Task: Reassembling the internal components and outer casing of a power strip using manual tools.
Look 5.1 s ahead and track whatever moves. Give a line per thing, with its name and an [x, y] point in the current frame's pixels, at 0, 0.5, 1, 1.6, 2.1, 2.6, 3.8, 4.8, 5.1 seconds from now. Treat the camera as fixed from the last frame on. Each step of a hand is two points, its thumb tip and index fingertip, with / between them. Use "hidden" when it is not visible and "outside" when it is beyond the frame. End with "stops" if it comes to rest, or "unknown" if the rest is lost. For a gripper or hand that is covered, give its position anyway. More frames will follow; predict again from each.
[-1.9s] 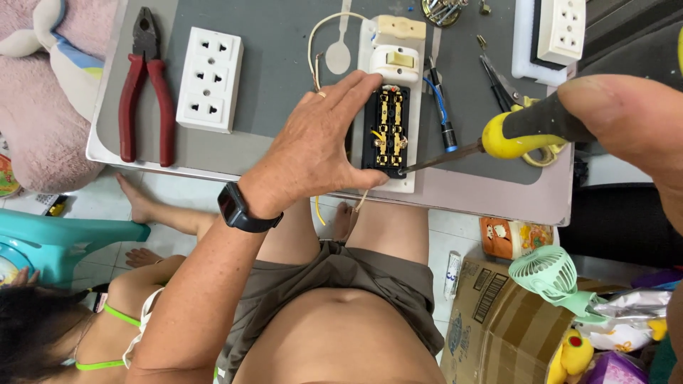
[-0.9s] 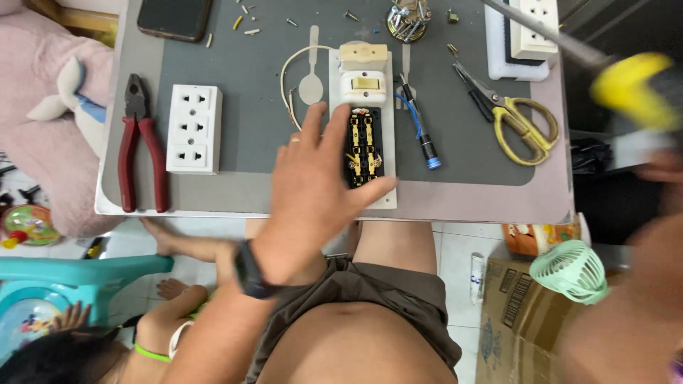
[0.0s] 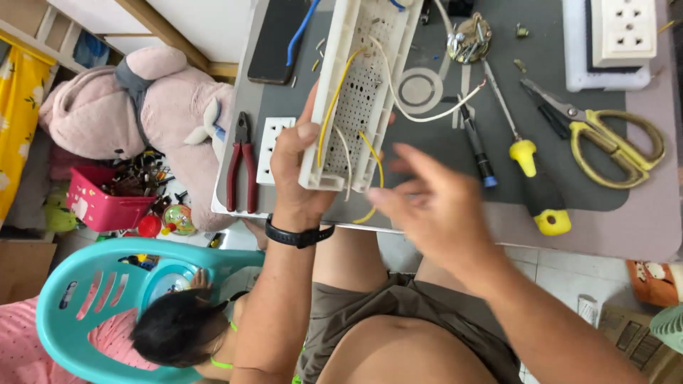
power strip base with switch and wires: [361, 83] [340, 77] [356, 78] [344, 81] [332, 74] [389, 126] stops
white three-outlet socket cover: [273, 147] [273, 147] [273, 147] [273, 147] [273, 147] [273, 147] [296, 154] [388, 152] [386, 153]
left hand: [316, 131]/[345, 69] [299, 136]/[318, 67] [311, 150]/[328, 75] [299, 134]/[336, 81] [285, 125]/[313, 73] [427, 175]/[388, 123] [300, 196]/[281, 117] [385, 205]/[379, 104] [387, 199]/[380, 112]
right hand: [374, 196]/[397, 145] [342, 169]/[346, 142] [413, 162]/[404, 126] [497, 115]/[501, 88] [480, 287]/[474, 290] [498, 236]/[468, 230] [430, 156]/[423, 150] [425, 164]/[423, 144] [400, 179]/[414, 143]

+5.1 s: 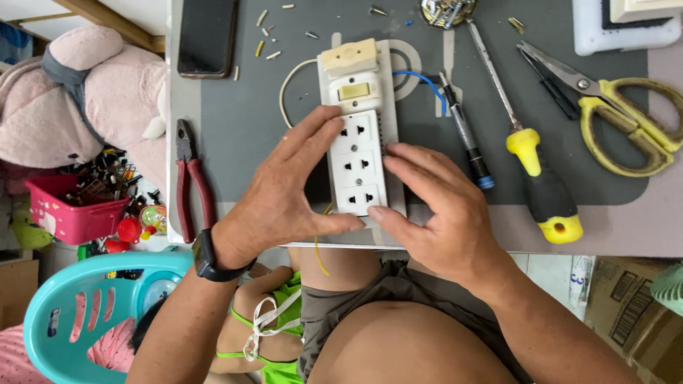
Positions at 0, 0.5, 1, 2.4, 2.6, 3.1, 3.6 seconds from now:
white three-outlet socket cover: [356, 163] [358, 167] [350, 171] [337, 174] stops
small screwdriver with blue cap: [465, 132] [465, 132] [458, 132] [380, 144] [382, 110] [352, 135] [367, 119]
left hand: [362, 224]/[340, 121] [361, 219]/[346, 126] [355, 224]/[335, 128] [348, 226]/[331, 134] [347, 224]/[330, 133] [344, 229]/[334, 135] [342, 223]/[331, 134]
right hand: [374, 202]/[387, 157] [382, 216]/[391, 172] [468, 178]/[449, 151] [370, 167]/[373, 142] [338, 86]/[404, 90] [305, 122]/[355, 110] [357, 108]/[407, 90]

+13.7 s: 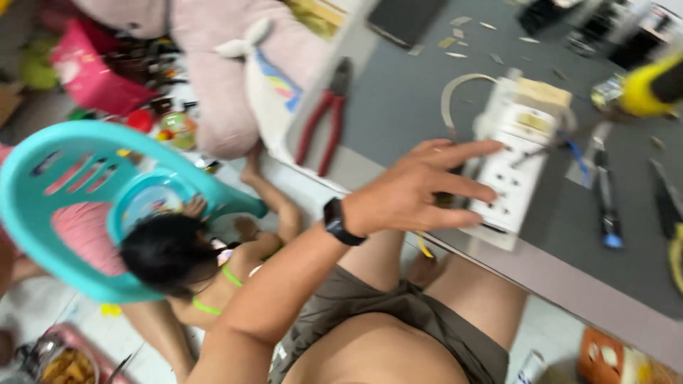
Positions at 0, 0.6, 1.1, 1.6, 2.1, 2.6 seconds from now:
power strip base with switch and wires: [516, 158] [527, 166] [529, 161] [538, 161] [539, 149] [520, 147]
large yellow and black screwdriver: hidden outside [657, 227] [638, 220] stops
white three-outlet socket cover: [508, 181] [516, 184] [513, 178] stops
left hand: [477, 222]/[493, 203] [480, 213]/[496, 187] [538, 215]/[491, 129] [515, 205]/[506, 127] [477, 178]/[478, 155] [455, 196]/[478, 166]

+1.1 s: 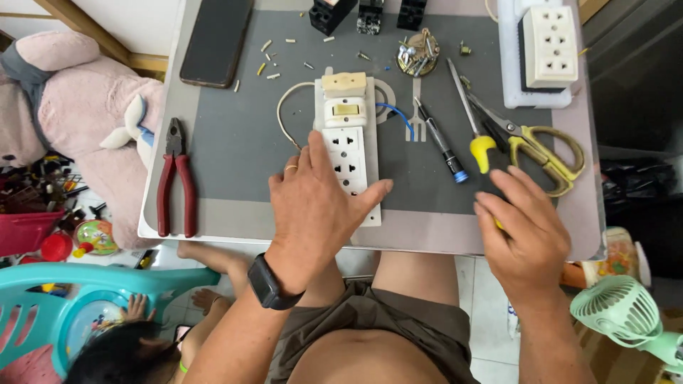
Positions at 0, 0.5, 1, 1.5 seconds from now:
power strip base with switch and wires: [348, 147] [359, 143] [346, 135] [332, 139]
left hand: [387, 186]/[311, 132] [369, 184]/[324, 125] [312, 181]/[313, 158] [303, 204]/[310, 169]
right hand: [483, 197]/[481, 195] [465, 204]/[463, 192] [383, 207]/[387, 174] [361, 208]/[374, 187]

